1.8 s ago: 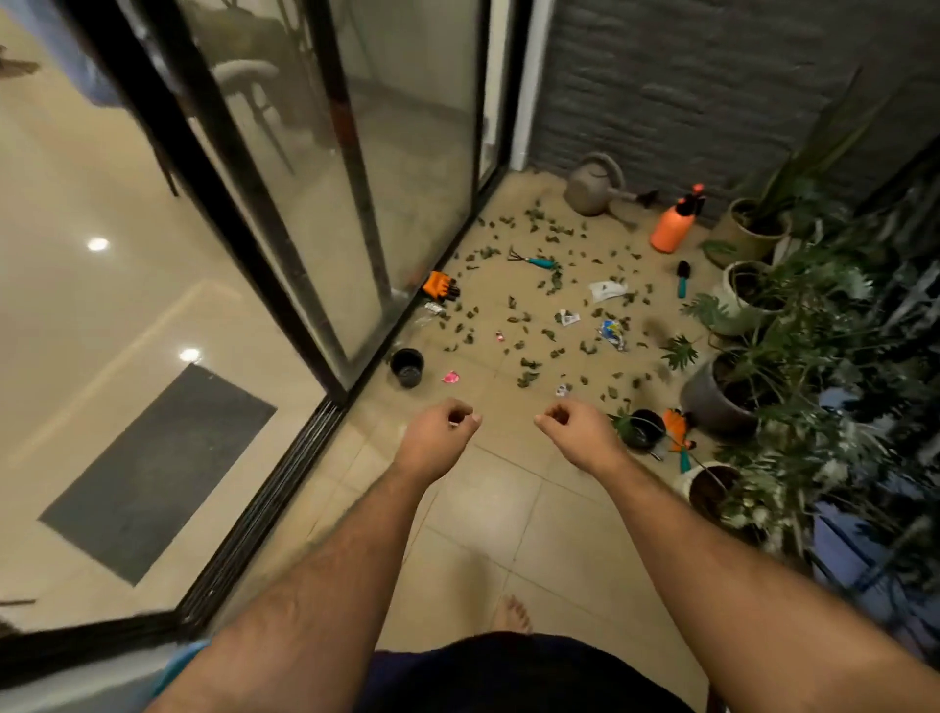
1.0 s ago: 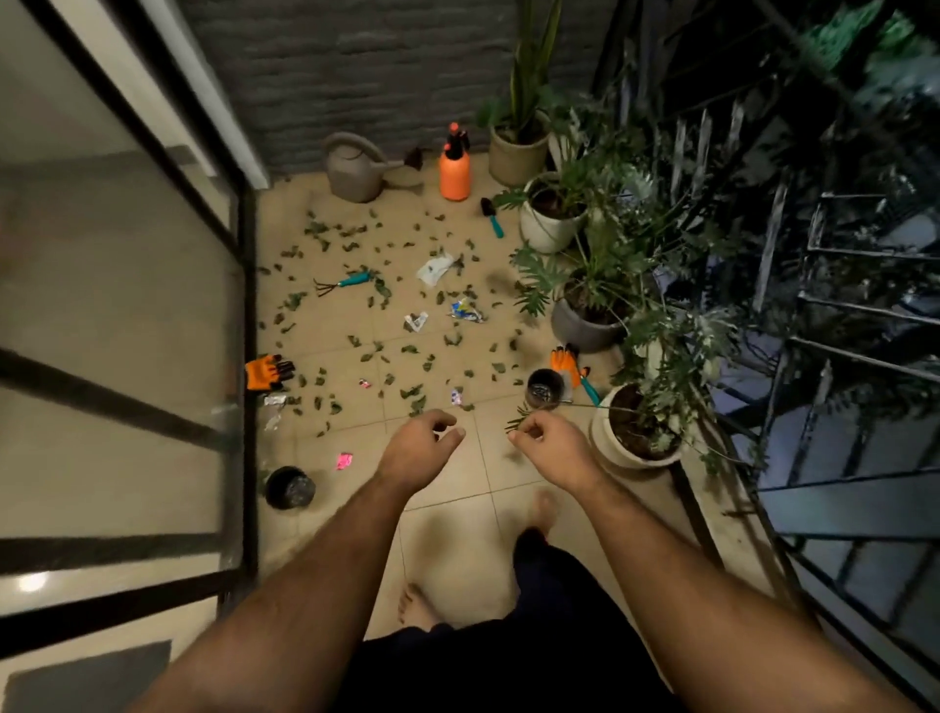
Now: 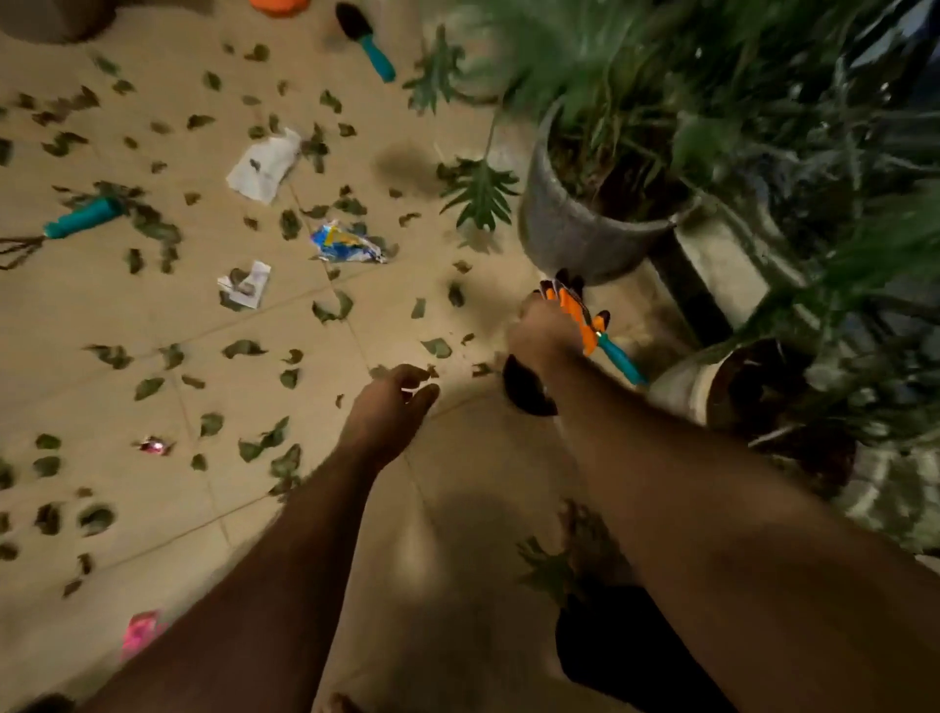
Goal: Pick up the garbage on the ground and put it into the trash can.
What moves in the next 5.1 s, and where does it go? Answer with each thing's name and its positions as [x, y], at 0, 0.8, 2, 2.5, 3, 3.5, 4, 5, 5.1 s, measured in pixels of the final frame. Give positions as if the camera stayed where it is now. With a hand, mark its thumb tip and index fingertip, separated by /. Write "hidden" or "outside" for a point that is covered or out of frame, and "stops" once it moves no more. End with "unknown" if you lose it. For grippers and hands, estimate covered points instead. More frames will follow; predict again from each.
small black plastic pot: [526, 385] [515, 471] [497, 473] stops
teal-handled garden weeder: [609, 348] [609, 348] [598, 359] [601, 387] stops
orange and grey gardening glove: [573, 312] [573, 312] [598, 347] [592, 351] stops
handful of dry green leaves: hidden hidden hidden hidden [427, 373] [390, 355] [377, 373] [320, 407] [311, 414]
handful of dry green leaves: hidden hidden hidden [473, 376] [471, 340] [473, 348] [446, 347] [401, 399] [394, 417]
left hand: [435, 386]/[426, 375] [491, 374]/[490, 372] [446, 353]/[440, 335] [427, 359]/[417, 339] [429, 374]/[429, 377] [395, 347]/[399, 345] [388, 372]/[379, 372] [320, 385]/[326, 397] [312, 388]/[320, 415]
right hand: [513, 329]/[518, 326] [524, 441]/[531, 436] [588, 377]/[614, 370] [458, 377]/[475, 370] [464, 338]/[469, 335] [460, 346]/[475, 348] [436, 351]/[454, 344] [390, 405]/[391, 404] [385, 438]/[394, 430]

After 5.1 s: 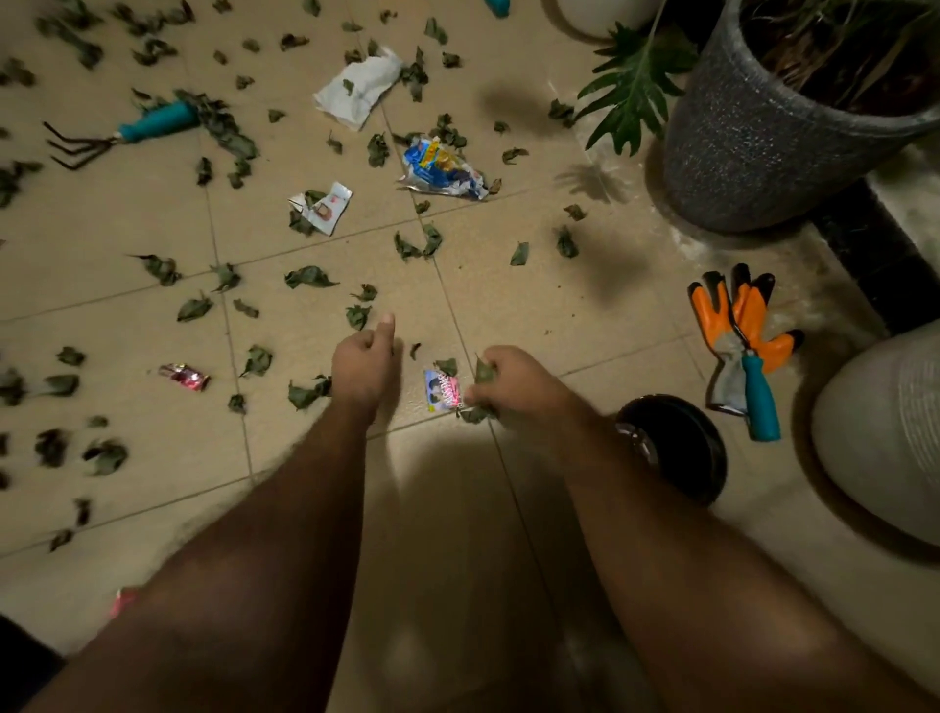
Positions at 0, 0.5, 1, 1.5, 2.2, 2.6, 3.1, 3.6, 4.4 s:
blue and pink candy wrapper: [442, 390] [442, 390] [442, 390] [442, 364] [468, 337] [483, 337] stops
handful of dry green leaves: [382, 353] [436, 354] [396, 361] [389, 363] [430, 390] [331, 367] [247, 385] [250, 417] [195, 430]
handful of dry green leaves: [486, 372] [508, 378] [466, 363] [465, 348] [482, 327] [417, 331] [388, 336] [360, 345] [346, 359]
left hand: [388, 319]/[393, 356] [453, 357]/[444, 360] [401, 356]/[407, 360] [399, 341]/[401, 363] [442, 382]/[439, 392] [346, 362]/[342, 348] [254, 364]/[256, 369] [296, 399]/[250, 404] [197, 419]/[188, 416]
right hand: [471, 398]/[485, 388] [498, 391]/[499, 393] [452, 376]/[458, 386] [443, 358]/[453, 364] [472, 334]/[465, 326] [399, 349]/[419, 332] [359, 332]/[356, 333] [339, 339]/[326, 329] [324, 374]/[340, 358]

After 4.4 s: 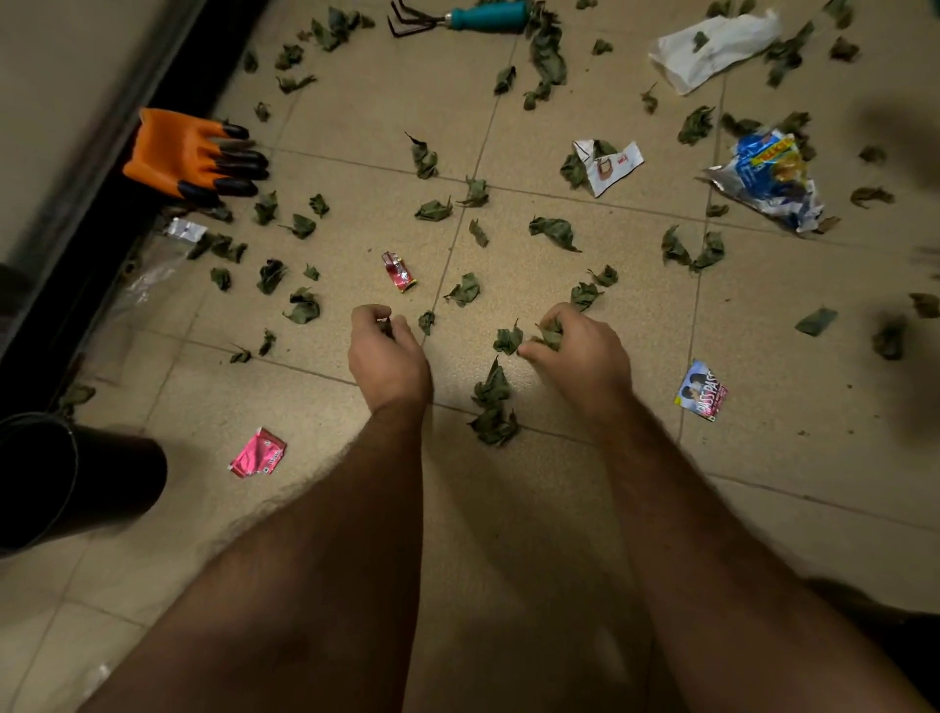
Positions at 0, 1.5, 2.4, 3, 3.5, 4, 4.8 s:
handful of dry green leaves: [385, 326] [456, 296] [451, 399] [447, 387] [434, 354] [522, 314] [655, 278]
handful of dry green leaves: [551, 335] [562, 321] [518, 344] [542, 330] [618, 311] [614, 277] [849, 309]
left hand: [392, 317]/[385, 311] [477, 296]/[459, 285] [461, 383]/[468, 386] [459, 376]/[459, 393] [434, 332]/[435, 347] [528, 298]/[534, 289] [671, 280]/[660, 283]
right hand: [522, 338]/[545, 330] [559, 299]/[554, 321] [504, 325]/[515, 341] [528, 307]/[518, 316] [594, 281]/[617, 279] [608, 284]/[597, 256] [812, 273]/[846, 286]

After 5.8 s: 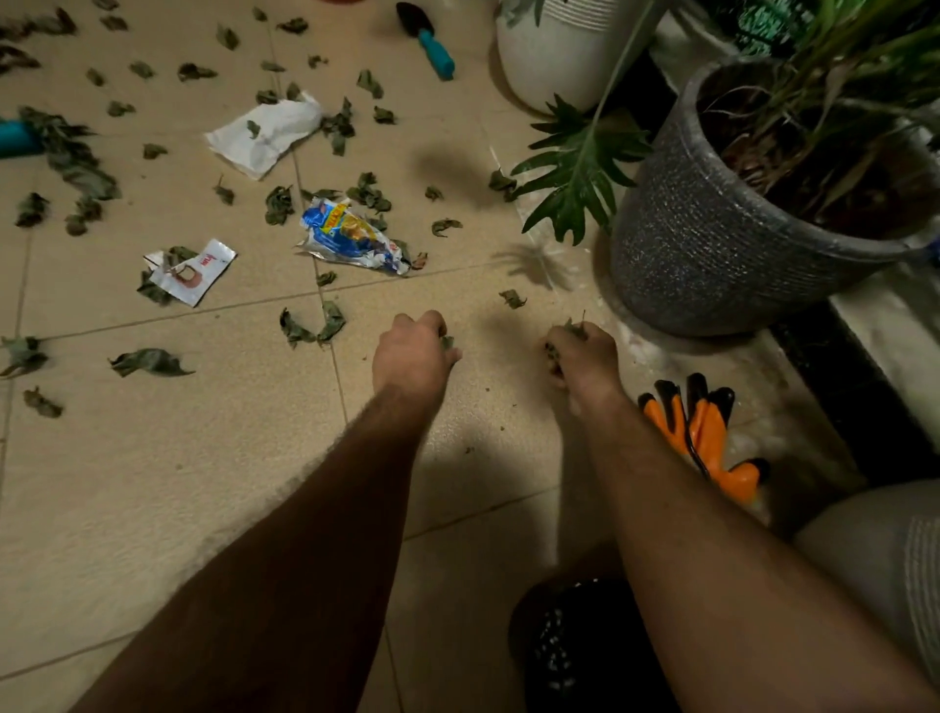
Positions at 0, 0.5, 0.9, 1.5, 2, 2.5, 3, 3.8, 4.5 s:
handful of dry green leaves: [439, 341] [415, 362] [342, 368] hidden hidden hidden hidden hidden hidden
handful of dry green leaves: [560, 345] [521, 297] [449, 289] hidden hidden hidden hidden hidden hidden
left hand: [458, 344]/[439, 322] [420, 341]/[417, 340] [342, 339]/[346, 331] unknown
right hand: [550, 334]/[551, 339] [512, 300]/[519, 281] [435, 288]/[433, 289] unknown

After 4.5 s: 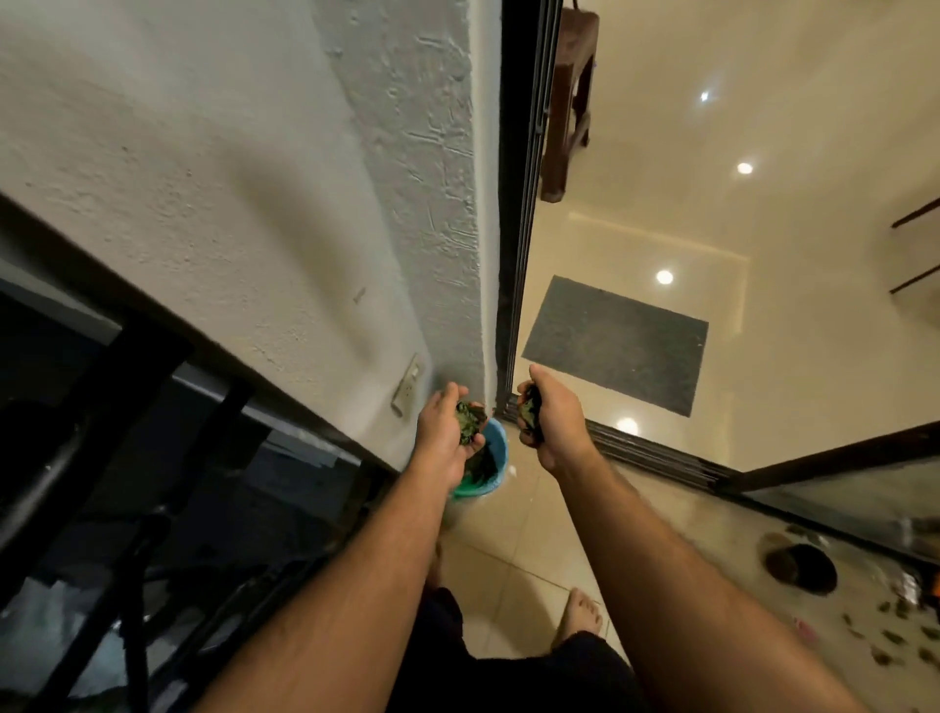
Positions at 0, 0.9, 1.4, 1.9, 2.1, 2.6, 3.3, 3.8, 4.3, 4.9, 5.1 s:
handful of dry green leaves: [468, 420] [449, 454] [455, 454] [465, 450] [465, 450] hidden hidden hidden hidden hidden hidden
handful of dry green leaves: [529, 412] [494, 457] [480, 459] [476, 451] [476, 451] hidden hidden hidden hidden hidden hidden
left hand: [454, 386]/[470, 394] [438, 433]/[452, 449] [442, 431]/[456, 447] [444, 425]/[450, 439] [453, 423]/[458, 436] [572, 412]/[569, 409] outside outside outside outside outside
right hand: [530, 364]/[519, 389] [497, 438]/[494, 446] [486, 440]/[479, 447] [506, 437]/[486, 442] [517, 440]/[495, 444] [669, 465]/[665, 476] outside outside outside outside outside

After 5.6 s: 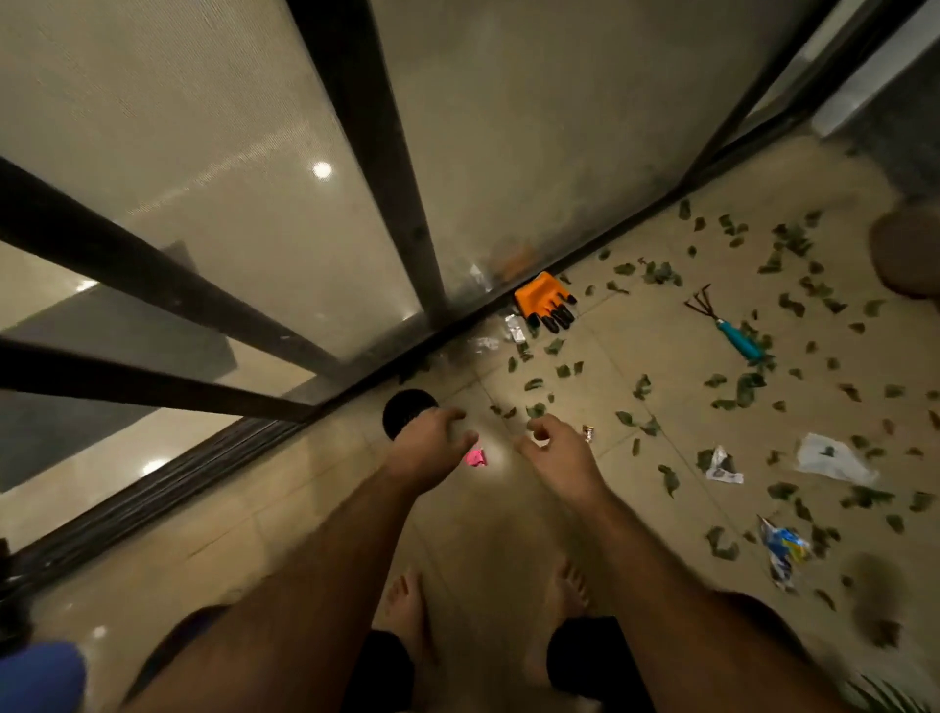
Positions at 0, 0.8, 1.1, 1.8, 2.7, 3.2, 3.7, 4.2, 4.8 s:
small black plastic pot: [408, 413] [412, 418] [400, 454] stops
small bunch of dry green leaves: hidden [409, 375] [405, 376] [398, 387] [492, 409] [488, 404] [504, 404] [508, 389] [532, 380]
small bunch of dry green leaves: hidden [421, 367] [421, 367] [420, 368] [558, 388] [540, 410] [559, 416] [555, 396] [578, 401]
left hand: [477, 432]/[463, 415] [403, 370]/[407, 365] [400, 382]/[404, 372] [405, 385]/[400, 386] [504, 420]/[495, 400] [492, 401]/[492, 402] [510, 403]/[505, 396] [511, 389]/[509, 389] [546, 391]/[534, 369]
right hand: [515, 437]/[527, 422] [435, 392]/[425, 389] [435, 422]/[426, 428] [416, 374]/[422, 367] [548, 382]/[547, 386] [525, 410]/[542, 402] [552, 410]/[559, 402] [542, 393]/[552, 393] [572, 393]/[575, 387]

